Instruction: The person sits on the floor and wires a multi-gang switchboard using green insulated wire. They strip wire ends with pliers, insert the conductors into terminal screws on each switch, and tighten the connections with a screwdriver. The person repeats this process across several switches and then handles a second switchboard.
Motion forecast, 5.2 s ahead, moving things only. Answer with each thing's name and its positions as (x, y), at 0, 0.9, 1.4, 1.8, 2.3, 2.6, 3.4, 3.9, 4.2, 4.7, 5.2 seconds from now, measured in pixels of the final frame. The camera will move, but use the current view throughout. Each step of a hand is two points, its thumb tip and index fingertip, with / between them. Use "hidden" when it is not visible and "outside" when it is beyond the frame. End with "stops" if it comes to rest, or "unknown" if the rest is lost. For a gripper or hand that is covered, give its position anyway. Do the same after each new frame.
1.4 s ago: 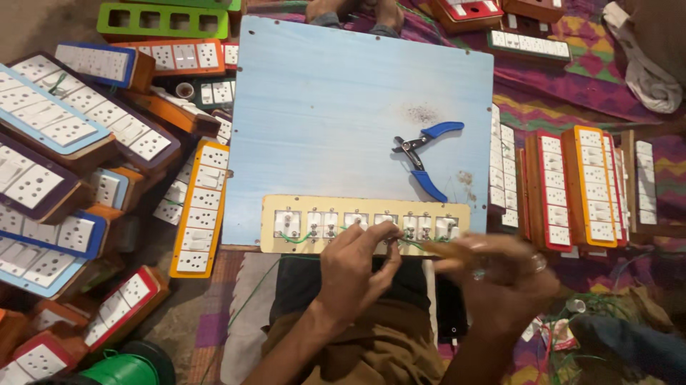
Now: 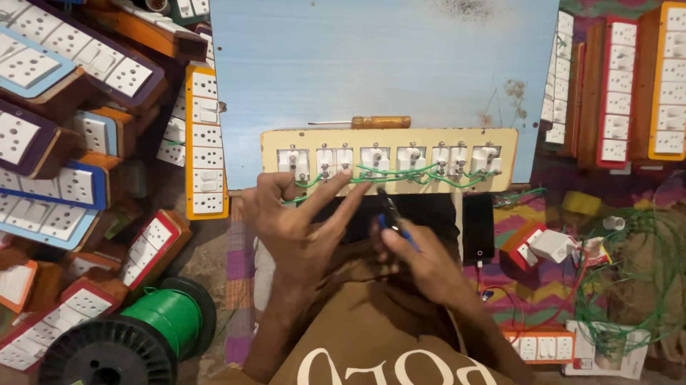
amber-handled screwdriver: (367, 123) (367, 123) (367, 123) (367, 123) (367, 123) (367, 123) (431, 164) (406, 193) (451, 165) (420, 207) (426, 214)
blue-handled wire stripper pliers: (394, 220) (404, 226) (420, 248) (461, 205) (490, 208) (493, 130) (453, 105) stops
green insulated wire: (305, 197) (382, 205) (365, 195) (333, 203) (332, 208) (298, 221) (290, 206) (293, 209) (294, 212) (293, 208) (292, 206)
left hand: (358, 192)/(341, 173) (380, 223)/(372, 209) (383, 196)/(359, 205) (420, 175)/(423, 171) (473, 200)/(424, 184) (412, 192)/(374, 180) (388, 174)/(362, 175) (385, 174)/(371, 161) (386, 174)/(377, 159) (372, 188)/(356, 194) (356, 181)/(354, 184)
right hand: (398, 236)/(384, 241) (393, 228)/(412, 214) (397, 248)/(407, 225) (441, 206)/(477, 175) (473, 211)/(472, 203) (458, 152)/(502, 112) (479, 157)/(494, 136) (398, 228)/(412, 220) (454, 194)/(475, 175) (393, 178)/(406, 176) (398, 178)/(411, 175)

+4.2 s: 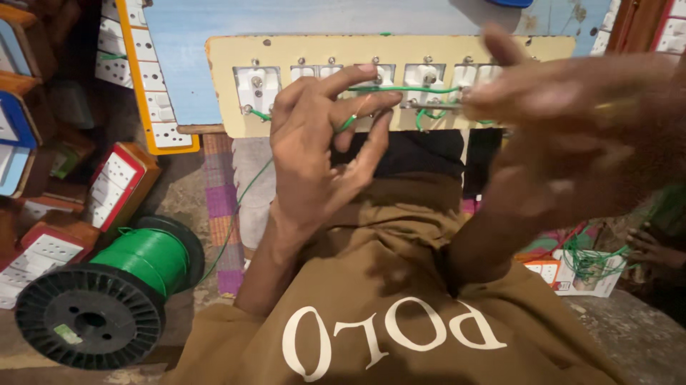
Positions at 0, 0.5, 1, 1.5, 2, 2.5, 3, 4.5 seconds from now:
amber-handled screwdriver: (493, 107) (432, 155) (437, 162) (433, 160) (435, 163) (435, 163) (454, 155) (448, 122)
green insulated wire: (266, 167) (264, 162) (262, 163) (260, 147) (260, 145) (256, 144) (262, 184) (252, 151)
left hand: (391, 112)/(379, 93) (372, 135)/(349, 142) (349, 126)/(347, 129) (357, 143)/(349, 118) (364, 136)/(360, 118) (357, 144)/(364, 117) (372, 120)/(376, 103) (374, 111)/(378, 95)
right hand: (493, 153)/(531, 124) (399, 116)/(418, 115) (405, 114)/(423, 112) (395, 115)/(405, 108) (400, 109)/(412, 105) (397, 109)/(413, 103) (392, 117)/(410, 105) (445, 164)/(477, 129)

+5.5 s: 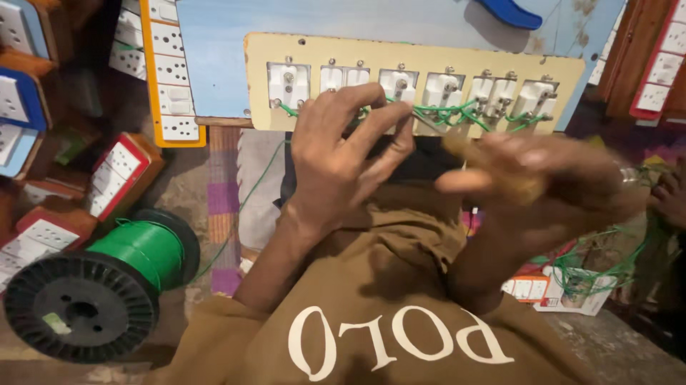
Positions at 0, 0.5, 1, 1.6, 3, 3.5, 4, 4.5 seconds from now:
amber-handled screwdriver: (477, 156) (407, 39) stops
blue-handled wire stripper pliers: (506, 11) (506, 11) (391, 115) (324, 176) (352, 187) (377, 206) (461, 173) (437, 177)
cream multi-gang switchboard: (413, 88) (409, 91) (418, 98) (424, 96) stops
green insulated wire: (279, 148) (321, 128) (240, 126) (293, 127) (310, 173) (286, 165) (363, 145) (394, 143)
left hand: (403, 118)/(398, 104) (312, 138)/(299, 123) (292, 120)/(285, 102) (288, 140)/(273, 128) (314, 194)/(301, 178) (311, 147)/(278, 182) (413, 143)/(362, 151) (421, 156)/(385, 145)
right hand: (530, 148)/(544, 117) outside unknown

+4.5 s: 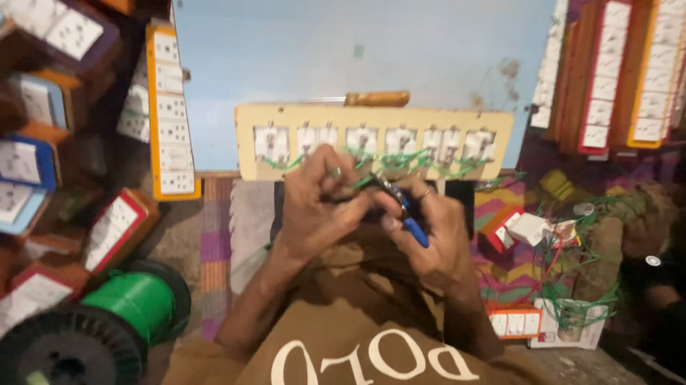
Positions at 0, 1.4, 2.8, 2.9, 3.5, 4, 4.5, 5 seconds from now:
amber-handled screwdriver: (364, 99) (375, 74) (275, 153) (268, 158) (392, 173) (349, 184) (339, 177) (342, 174)
blue-handled wire stripper pliers: (403, 212) outside stops
cream multi-gang switchboard: (375, 142) (364, 143) (381, 135) (384, 135) (376, 120) stops
green insulated wire: (359, 183) (223, 175) hidden hidden (224, 139) (249, 160) (264, 151) (272, 148)
left hand: (383, 192)/(350, 184) (274, 157)/(250, 153) (282, 163)/(252, 131) (283, 168)/(252, 134) (282, 131)/(240, 136) (252, 162)/(244, 141) (268, 161)/(257, 145) (268, 162)/(261, 143)
right hand: (393, 217)/(397, 195) (358, 84)/(380, 21) (276, 204)/(222, 211) (281, 202)/(243, 211) (338, 190)/(348, 161) (306, 152)/(308, 141) (301, 146)/(301, 135) (300, 137)/(306, 129)

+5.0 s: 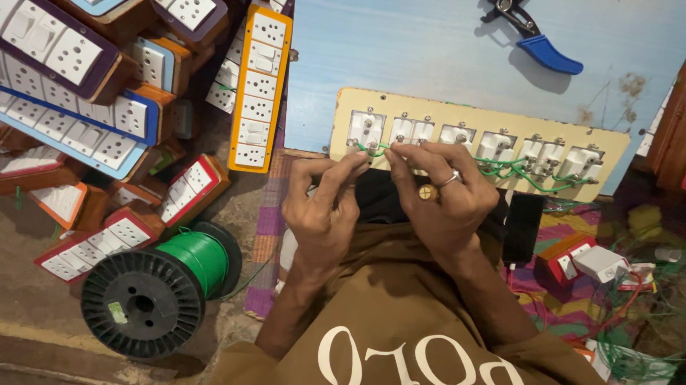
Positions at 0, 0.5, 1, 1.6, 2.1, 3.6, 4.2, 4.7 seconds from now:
amber-handled screwdriver: (427, 192) (425, 192) (408, 181) (422, 137) (409, 171) hidden hidden (413, 205)
cream multi-gang switchboard: (477, 144) (477, 144) (477, 144) (479, 155) (477, 154) (475, 155) (507, 164) (507, 164)
green insulated wire: (364, 158) (373, 154) (377, 153) (393, 161) hidden hidden hidden hidden
left hand: (356, 170)/(359, 153) (343, 179)/(363, 143) (346, 161)/(362, 139) (375, 167)/(372, 152) (363, 166)/(362, 153) (385, 176)/(376, 148) (395, 179)/(386, 171) (379, 174)/(410, 174)
right hand: (394, 151)/(404, 146) (395, 151)/(403, 145) (390, 157)/(397, 142) (413, 156)/(419, 119) (405, 188)/(430, 194) (379, 200)/(370, 189) (402, 199)/(381, 184) (394, 211)/(419, 195)

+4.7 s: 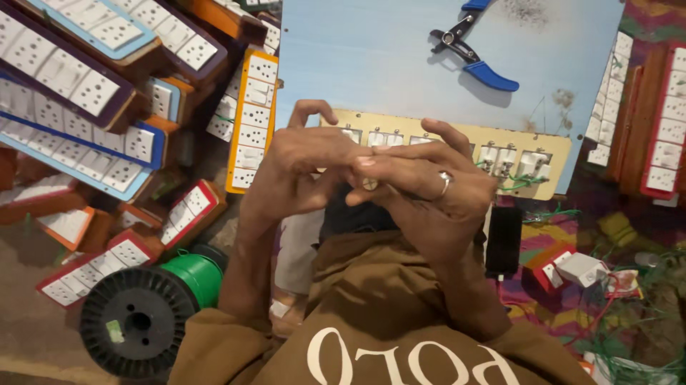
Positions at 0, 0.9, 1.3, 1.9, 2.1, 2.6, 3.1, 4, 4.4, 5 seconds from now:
amber-handled screwdriver: (369, 182) hidden hidden hidden hidden (480, 175) (454, 217) (431, 147) (419, 111) (419, 111)
blue-handled wire stripper pliers: (465, 45) (465, 45) (465, 45) (465, 45) (465, 45) (465, 45) (465, 45) (465, 45) (498, 34) (482, 225)
cream multi-gang switchboard: (442, 154) (442, 154) (442, 154) (442, 154) (442, 154) (442, 154) (442, 154) (436, 154) (418, 151) (418, 153)
green insulated wire: hidden (366, 233) (347, 237) (252, 288) (272, 293) (410, 241) (435, 258) (443, 48) (434, 48) (463, 35)
left hand: (347, 167)/(369, 162) (372, 218)/(375, 212) (310, 275)/(327, 256) (158, 346)/(145, 321) (160, 346)/(146, 318) (143, 347)/(124, 312) (179, 317)/(160, 273) (467, 198)/(483, 150) (446, 204)/(465, 152) (463, 199)/(457, 182)
right hand: (357, 190)/(371, 171) (357, 321)/(345, 311) (328, 267)/(325, 277) (261, 274)/(256, 302) (284, 279)/(281, 308) (491, 166)/(482, 198) (472, 220)/(457, 231) (472, 46)/(452, 30) (492, 60)/(502, 0) (493, 232)/(474, 217)

